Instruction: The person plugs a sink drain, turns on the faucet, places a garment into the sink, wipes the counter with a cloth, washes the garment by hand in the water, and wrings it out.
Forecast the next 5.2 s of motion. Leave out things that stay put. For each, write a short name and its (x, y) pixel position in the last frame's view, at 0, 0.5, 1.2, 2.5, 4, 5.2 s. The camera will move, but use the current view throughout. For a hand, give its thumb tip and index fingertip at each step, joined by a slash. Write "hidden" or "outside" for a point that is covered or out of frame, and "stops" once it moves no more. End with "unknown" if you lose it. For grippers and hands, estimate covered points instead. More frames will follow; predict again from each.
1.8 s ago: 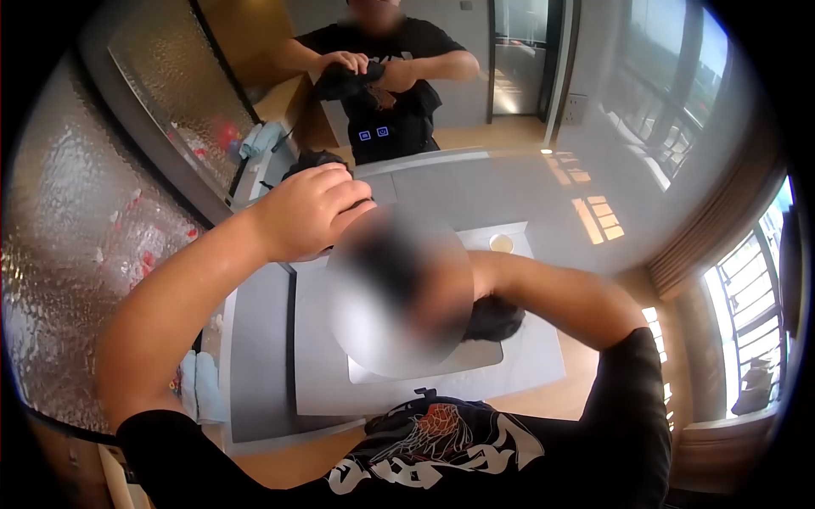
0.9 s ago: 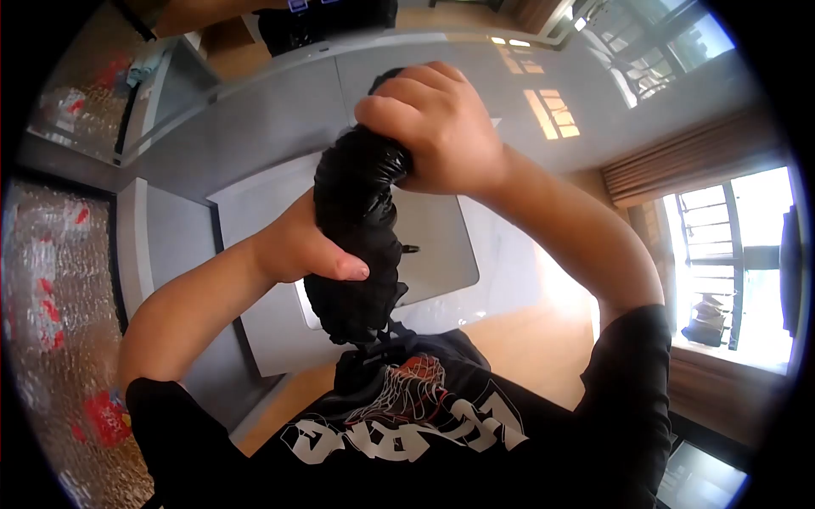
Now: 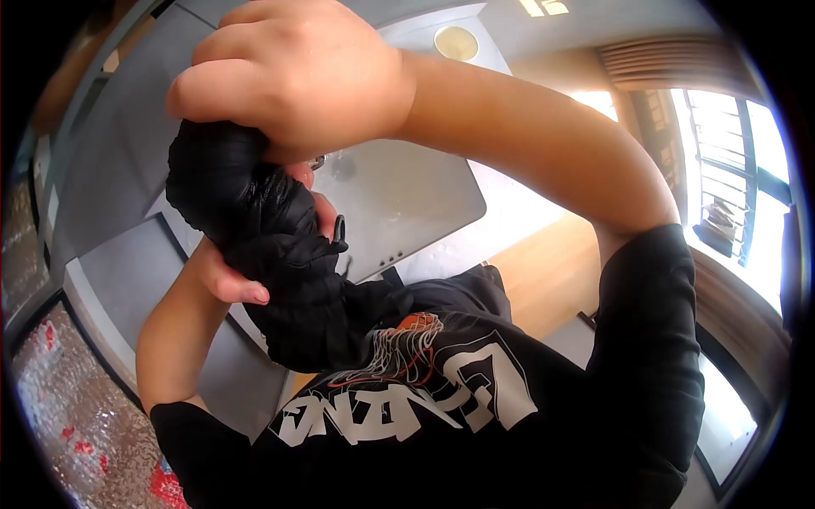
black garment: (261, 229) (246, 293) (428, 402) (694, 337) (623, 334) (627, 292)
left hand: (257, 300)/(309, 183) (282, 338)/(274, 216) (279, 413)/(330, 286) (582, 357)/(604, 252) (343, 198)/(341, 167) (317, 230)/(305, 209)
right hand: (233, 125)/(208, 110) (237, 193)/(164, 215) (528, 375)/(551, 445) (758, 391)/(781, 306) (679, 381)/(678, 342) (684, 334)/(682, 295)

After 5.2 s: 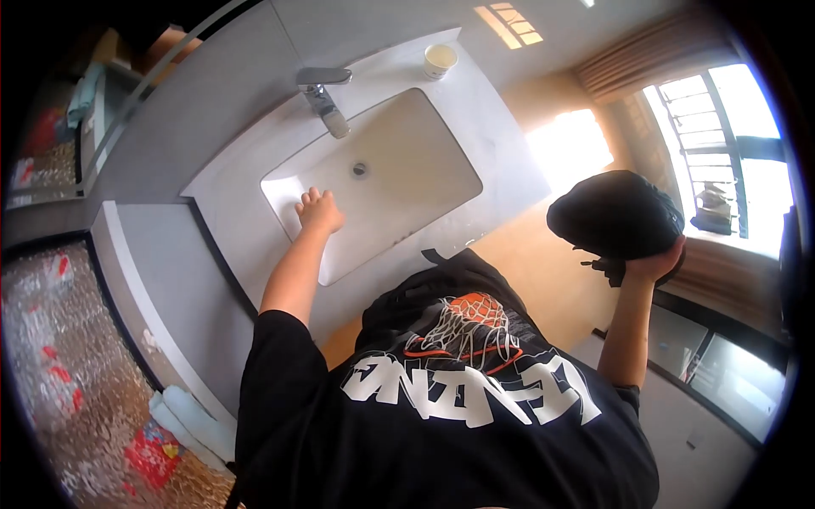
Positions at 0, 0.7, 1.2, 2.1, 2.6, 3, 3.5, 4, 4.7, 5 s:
black garment: (616, 219) (621, 177) (636, 228) (581, 286) (580, 285) (574, 284) (576, 275) stops
chrome faucet handle: (323, 76) (323, 76) (330, 80) (339, 77) (342, 76) (336, 75) stops
left hand: (336, 215)/(326, 199) (333, 177)/(305, 151) (331, 94)/(316, 70) (341, 87)/(331, 86) (355, 83)/(331, 87) (349, 83)/(322, 82) (346, 86)/(328, 86) (354, 83)/(325, 83) (355, 88)/(321, 77) (355, 89)/(321, 75)
right hand: (682, 240)/(665, 202) (674, 194)/(650, 161) (680, 250)/(665, 220) (626, 295)/(618, 283) (619, 285)/(609, 275) (612, 279)/(600, 272) (611, 266)/(599, 259) (606, 260)/(594, 255) stops

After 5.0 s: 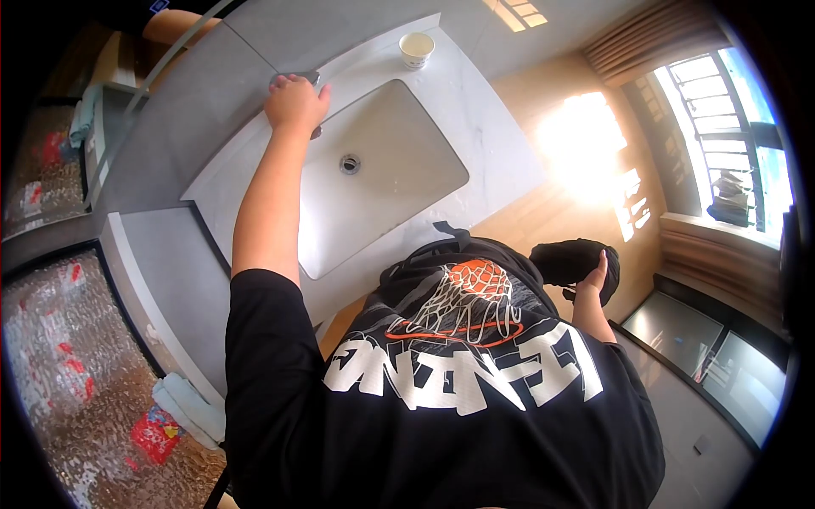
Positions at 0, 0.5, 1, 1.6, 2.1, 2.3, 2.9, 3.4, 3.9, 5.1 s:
black garment: (572, 263) (570, 264) (574, 264) (600, 262) (591, 227) (588, 223) (595, 237) (600, 226) (629, 164) (343, 179)
chrome faucet handle: (306, 78) (305, 78) (288, 82) stops
left hand: (325, 89)/(292, 79) (326, 90)/(291, 79) (288, 115)/(265, 112) (367, 187)/(347, 165) (370, 186)/(344, 166) (370, 187)/(344, 168) (377, 183)/(353, 161) (376, 186)/(348, 164) (374, 185)/(348, 165) (325, 224)/(307, 223)
right hand: (604, 251)/(590, 246) (602, 250)/(589, 246) (606, 252)/(595, 249) (634, 251)/(623, 245) (633, 218)/(620, 212) (631, 213)/(617, 208) (635, 224)/(622, 219) (642, 214)/(629, 208) (687, 175)/(668, 152) (315, 85)/(323, 97)

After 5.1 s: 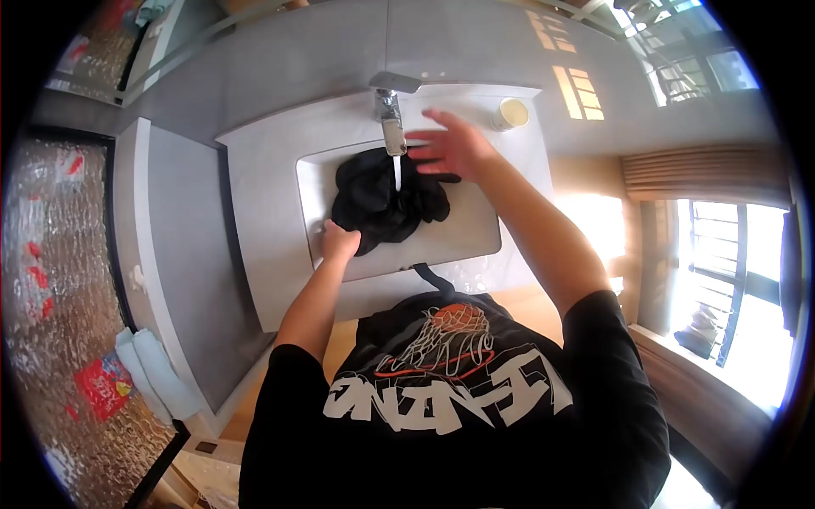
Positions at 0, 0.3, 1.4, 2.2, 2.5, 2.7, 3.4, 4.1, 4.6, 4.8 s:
light blue cloth: (153, 374) (153, 374) (153, 374) (153, 374) (153, 374) (153, 374) (153, 374) (153, 374) (166, 357) (261, 321)
left hand: (352, 233)/(332, 224) (372, 247)/(362, 226) (373, 253)/(365, 226) (388, 270)/(369, 274) (387, 267)/(370, 274) (387, 265)/(369, 271) (385, 267)/(368, 270) (218, 345)/(190, 357) (174, 369)/(149, 365) (253, 324)/(236, 320)
right hand: (435, 112)/(423, 121) (528, 242)/(516, 241) (537, 309)/(547, 307) (473, 274)/(475, 255) (454, 276)/(463, 262) (452, 277)/(462, 261) (452, 278)/(461, 261) (453, 279)/(461, 266) (465, 279)/(473, 266) (478, 293)/(488, 284)

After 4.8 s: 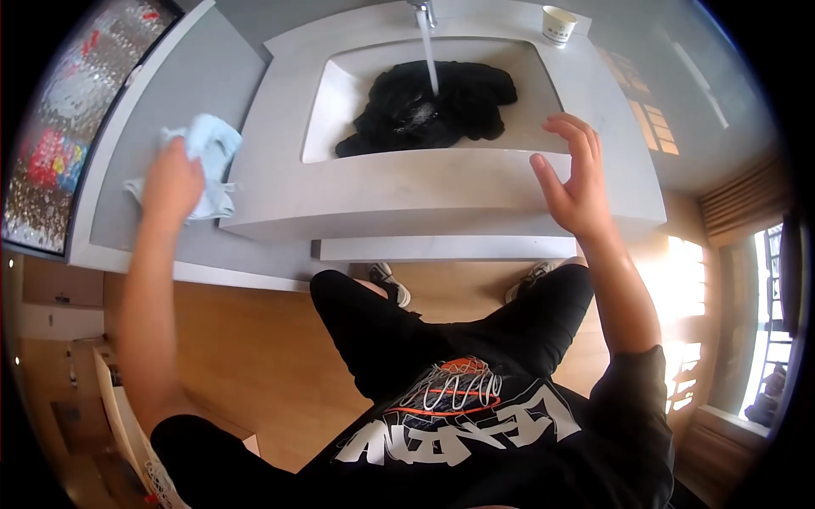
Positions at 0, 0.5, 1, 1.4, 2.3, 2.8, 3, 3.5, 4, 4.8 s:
light blue cloth: (204, 163) (474, 155) (629, 174) (471, 187) (606, 239) (659, 191) (579, 174) (609, 84) (633, 80) (629, 112)
left hand: (192, 158)/(179, 147) (489, 165)/(472, 148) (608, 174)/(606, 154) (321, 169)/(316, 157) (285, 185)/(280, 180) (283, 190)/(279, 185) (293, 199)/(289, 194) (294, 213)/(288, 208) (287, 237)/(282, 233) (291, 244)/(285, 240)
right hand: (538, 158)/(552, 128) (567, 212)/(583, 176) (637, 186)/(646, 168) (472, 230)/(478, 226) (578, 240)/(594, 243) (646, 211)/(671, 196) (593, 194)/(580, 163) (622, 102)/(611, 80) (632, 92)/(625, 72) (634, 132)/(626, 110)

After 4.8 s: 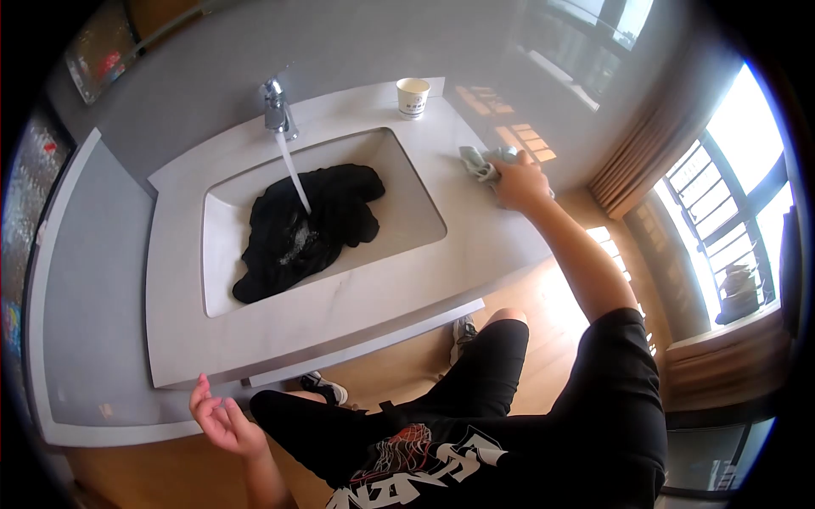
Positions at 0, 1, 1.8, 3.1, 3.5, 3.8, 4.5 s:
light blue cloth: (494, 165) (175, 372) (190, 335) (179, 285) stops
white paper cup: (413, 98) (413, 98) (413, 98) (375, 75) (31, 220) hidden hidden
left hand: (225, 401)/(219, 400) (187, 441)/(178, 440) (201, 341)/(168, 320) (191, 288)/(160, 276) stops
right hand: (502, 183)/(490, 163) (189, 386)/(173, 384) (429, 161)/(438, 127) (360, 91)/(389, 47) (21, 250)/(33, 168) unknown

